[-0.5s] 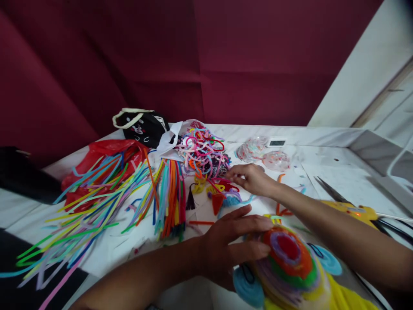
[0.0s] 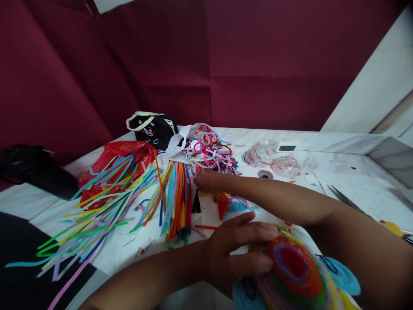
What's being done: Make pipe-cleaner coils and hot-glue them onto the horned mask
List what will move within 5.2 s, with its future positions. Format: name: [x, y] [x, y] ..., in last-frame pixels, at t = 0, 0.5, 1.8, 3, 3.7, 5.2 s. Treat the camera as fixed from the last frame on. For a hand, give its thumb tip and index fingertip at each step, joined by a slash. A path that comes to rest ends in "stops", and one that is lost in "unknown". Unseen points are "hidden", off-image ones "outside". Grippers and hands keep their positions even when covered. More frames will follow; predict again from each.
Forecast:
rainbow pipe-cleaner mask with yellow horns: [294, 280] [289, 273] [285, 263] hidden [287, 262] [272, 238]
black tassel with cord loop: [196, 201] [213, 180] [242, 163] [253, 201] [252, 194] [253, 179]
yellow looped pipe-cleaner ornament: [214, 183] [222, 179] [248, 166] [264, 222] [260, 207] [248, 186]
left hand: [260, 281]/[270, 272] [254, 272]/[264, 256] [247, 254]/[262, 245] unknown
right hand: [196, 193]/[195, 187] [220, 169]/[221, 170] [254, 157]/[256, 157] [258, 198]/[262, 198] [249, 186]/[258, 188] [251, 175]/[259, 176]

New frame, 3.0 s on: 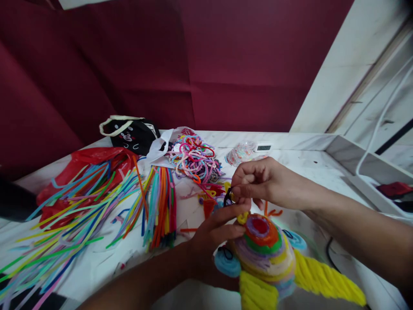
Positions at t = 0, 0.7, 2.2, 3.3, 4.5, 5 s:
rainbow pipe-cleaner mask with yellow horns: hidden [260, 248] [248, 230] [253, 244] hidden [309, 230]
black tassel with cord loop: [229, 197] [228, 191] [230, 177] [218, 165] [398, 203] [387, 219]
yellow looped pipe-cleaner ornament: [243, 216] [239, 203] [229, 186] [195, 217] stops
right hand: [234, 194]/[238, 194] [226, 184]/[235, 186] [229, 174]/[237, 175] [218, 156]/[225, 152] [360, 160]/[350, 164] [347, 175]/[333, 182]

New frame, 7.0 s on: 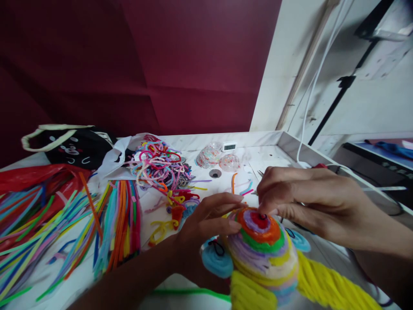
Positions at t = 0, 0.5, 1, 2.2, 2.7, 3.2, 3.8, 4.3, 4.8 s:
rainbow pipe-cleaner mask with yellow horns: [262, 249] [262, 249] [262, 249] [262, 251] hidden hidden [267, 263] [267, 262] [266, 258]
black tassel with cord loop: [263, 215] [260, 212] [264, 217] [289, 218] [268, 207] [262, 213] [260, 218] [263, 216] [267, 218]
left hand: [235, 309]/[238, 229] [234, 282]/[237, 228] [235, 309]/[236, 230] [238, 300]/[237, 230] unknown
right hand: [273, 220]/[263, 220] [275, 225]/[263, 225] [274, 226]/[263, 223] [270, 215]/[254, 206] [247, 206]/[231, 179] [244, 215]/[220, 170] [252, 213]/[218, 172] [249, 220]/[221, 182] [259, 213]/[232, 197]

